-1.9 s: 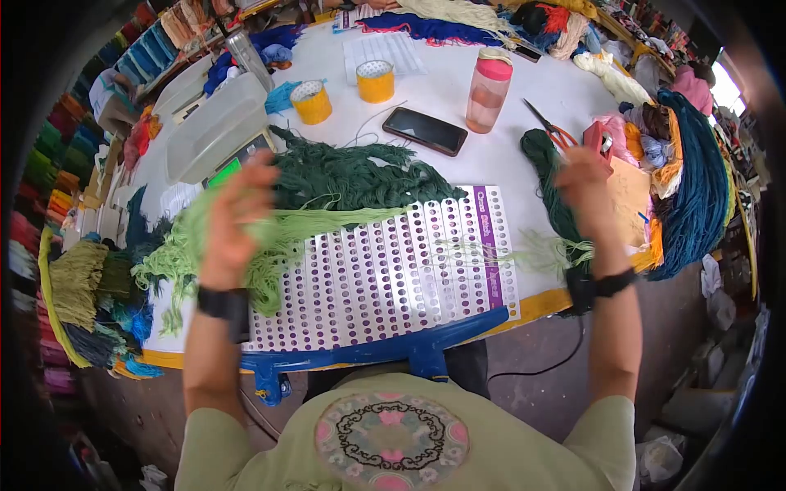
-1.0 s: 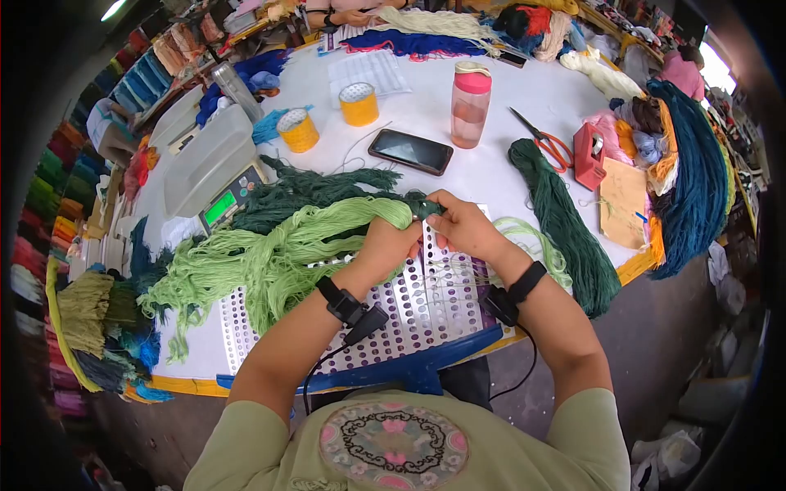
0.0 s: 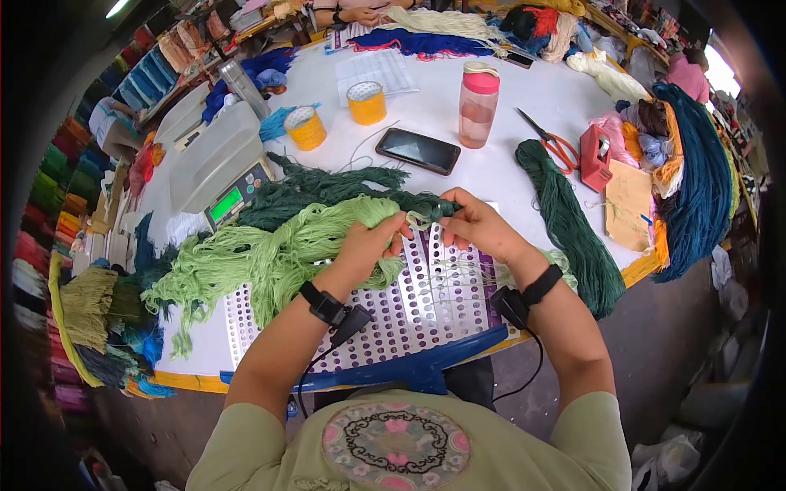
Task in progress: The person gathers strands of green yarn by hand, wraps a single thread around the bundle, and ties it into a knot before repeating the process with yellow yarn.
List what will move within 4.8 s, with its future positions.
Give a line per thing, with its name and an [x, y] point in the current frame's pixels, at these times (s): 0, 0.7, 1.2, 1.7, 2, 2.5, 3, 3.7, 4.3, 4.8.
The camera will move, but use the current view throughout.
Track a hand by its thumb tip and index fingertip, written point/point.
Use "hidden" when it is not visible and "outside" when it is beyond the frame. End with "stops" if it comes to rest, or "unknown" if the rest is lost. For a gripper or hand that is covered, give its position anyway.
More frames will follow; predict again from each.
light green yarn skein: [366, 217] [390, 225] [222, 254] [312, 252] [298, 256] [305, 254] [312, 251] [296, 272] [247, 265] [387, 220]
left hand: [402, 216]/[405, 225] [425, 238]/[424, 234] [190, 221]/[202, 227] [307, 219]/[352, 195] [313, 231]/[344, 215] [314, 225]/[343, 209] [325, 227]/[353, 207] [289, 239]/[307, 242] [202, 206]/[217, 190] [442, 235]/[443, 235]
right hand: [443, 221]/[438, 209] [439, 223]/[433, 211] [434, 214]/[434, 214] [341, 241]/[336, 230] [348, 239]/[341, 230] [376, 220]/[365, 221] [360, 235]/[355, 228] [508, 167]/[494, 170] [614, 197]/[609, 191] [457, 219]/[457, 221]

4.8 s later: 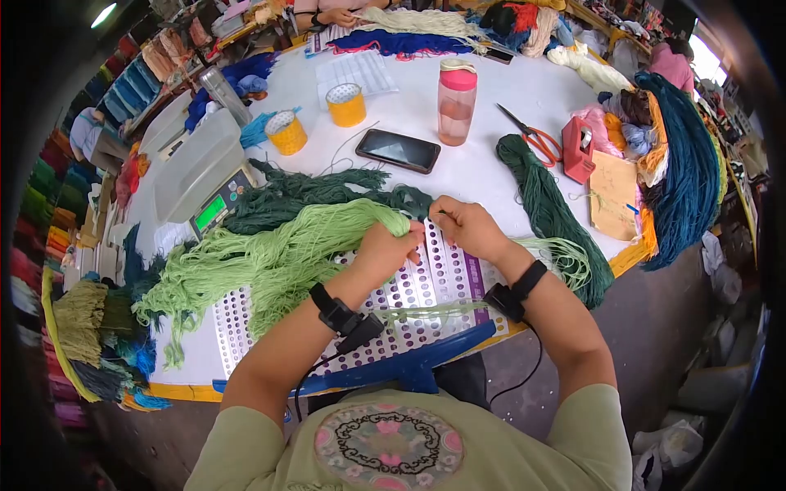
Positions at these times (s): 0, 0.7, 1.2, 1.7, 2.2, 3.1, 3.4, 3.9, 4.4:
light green yarn skein: [368, 221] [364, 212] [381, 216] [327, 235] [212, 262] [271, 270] [278, 262] stops
left hand: [424, 234]/[424, 233] [404, 210]/[408, 217] [423, 229]/[430, 227] [334, 217]/[334, 232] [181, 226]/[194, 230] [254, 239]/[309, 222] [301, 248]/[331, 217] [296, 233]/[327, 217] [208, 222]/[221, 212]
right hand: [438, 217]/[439, 219] [441, 214]/[439, 205] [438, 223]/[434, 205] [435, 208]/[434, 211] [434, 213]/[436, 207] [332, 236]/[328, 238] [320, 255]/[319, 252] [338, 236]/[334, 232] [529, 169]/[518, 174]

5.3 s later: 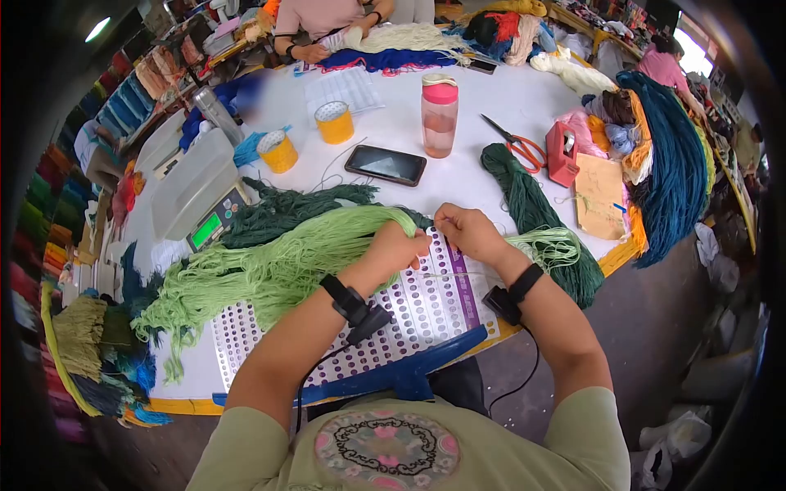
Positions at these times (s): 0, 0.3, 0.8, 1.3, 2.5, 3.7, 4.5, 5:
light green yarn skein: [375, 225] [384, 224] [386, 226] [398, 215] [383, 221] [203, 319] [229, 409] [209, 380]
left hand: [428, 241]/[424, 245] [436, 236]/[436, 241] [431, 240]/[428, 242] [441, 225]/[441, 234] [410, 209]/[418, 215] [192, 311]/[217, 321] outside/[154, 490] [188, 408]/[213, 411]
right hand: [440, 224]/[441, 227] [444, 222]/[443, 225] [446, 222]/[443, 225] [447, 219]/[445, 213] [445, 225]/[440, 217] [335, 285]/[318, 222] [145, 486]/[150, 489] [144, 384]/[145, 370]

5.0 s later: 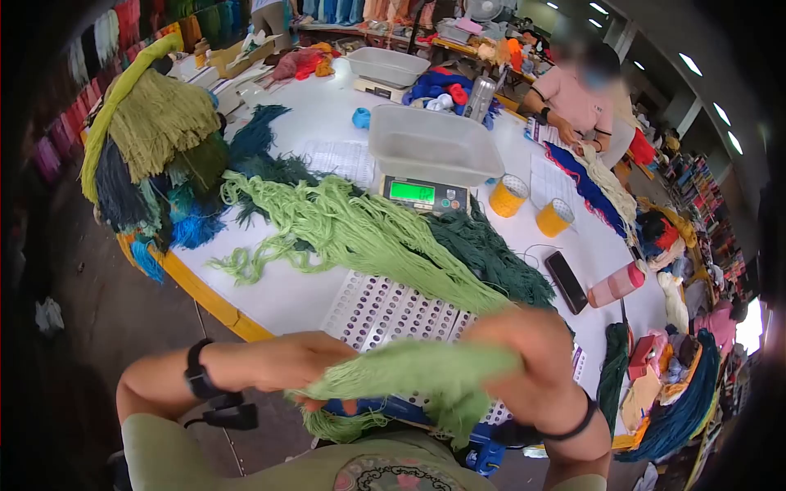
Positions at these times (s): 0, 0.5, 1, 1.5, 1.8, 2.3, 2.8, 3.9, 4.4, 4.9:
light green yarn skein: [418, 371] [338, 337] [362, 350] [445, 374] [613, 428] [651, 391] [604, 403] stops
yellow yarn skein: [108, 98] [108, 98] [108, 98] [108, 98] [108, 98] [108, 98] [108, 98] [114, 80] [275, 307] [343, 336]
left hand: [352, 383]/[363, 395] [306, 329]/[335, 292] [374, 383]/[375, 375] [423, 391]/[447, 367] [402, 336]/[417, 316] [362, 330]/[369, 328] [219, 260]/[218, 246] [95, 77]/[102, 71] [235, 318]/[247, 287] [313, 352]/[323, 298]
right hand: [463, 373]/[457, 349] [380, 362]/[377, 353] [369, 369]/[378, 333] [454, 407]/[444, 353] [652, 432]/[643, 369] [671, 364]/[676, 365] [615, 354]/[626, 342] [619, 335]/[639, 304] [346, 318]/[336, 291] [388, 331]/[369, 294]

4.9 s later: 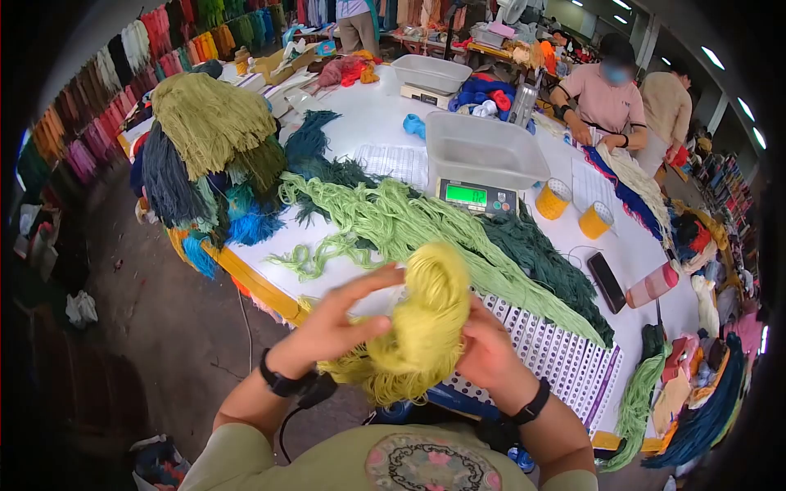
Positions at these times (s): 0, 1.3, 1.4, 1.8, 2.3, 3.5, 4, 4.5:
yellow yarn skein: [418, 322] [463, 345] [452, 338] [473, 335] [499, 414] [369, 270] [388, 262] [361, 286]
loose light green yarn strands: [418, 227] [418, 227] [418, 227] [418, 227] [418, 227] [436, 228] [440, 222] [440, 222]
left hand: [387, 337]/[398, 287] [431, 321]/[438, 291] [417, 294]/[425, 265] [431, 280]/[446, 267] [444, 336]/[445, 318] [390, 284]/[404, 274] [397, 244]/[423, 243] [413, 268]/[427, 264]
right hand: [458, 316]/[440, 283] [481, 341]/[491, 311] [483, 331]/[487, 302] [501, 294]/[495, 274] [536, 284]/[521, 271] [448, 252]/[450, 250] [416, 275]/[414, 271] [438, 285]/[433, 284]

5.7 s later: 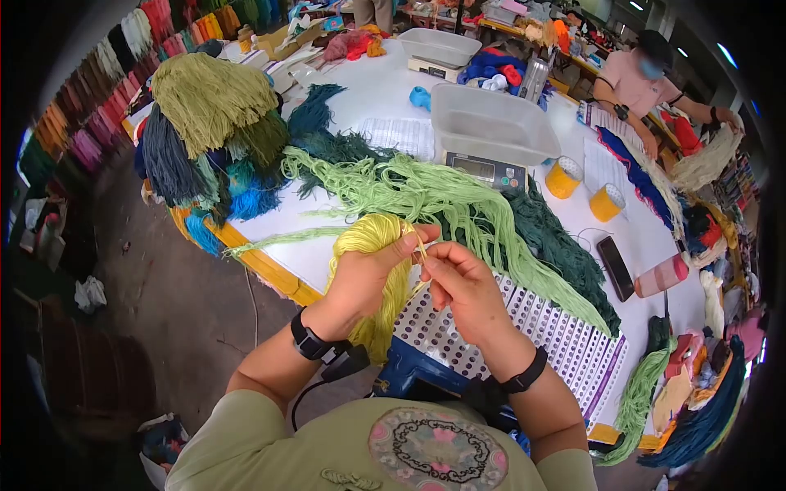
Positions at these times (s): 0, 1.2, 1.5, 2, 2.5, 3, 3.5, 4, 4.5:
yellow yarn skein: [378, 252] [326, 223] [359, 228] [374, 218] [388, 231] [250, 218] [397, 219] [403, 228] [406, 228]
left hand: [414, 236]/[425, 229] [368, 208]/[380, 208] [417, 243]/[406, 240] [416, 232]/[413, 235] [427, 242]/[432, 238] [255, 143]/[261, 149] [419, 189]/[445, 194] [432, 195]/[458, 197] [436, 204]/[459, 196]
right hand: [432, 258]/[424, 260] [545, 252]/[542, 243] [431, 240]/[432, 240] [434, 238]/[437, 236] [428, 240]/[434, 234] [425, 254]/[435, 242] [438, 219]/[434, 214] [449, 223]/[444, 221] [446, 223]/[443, 217]

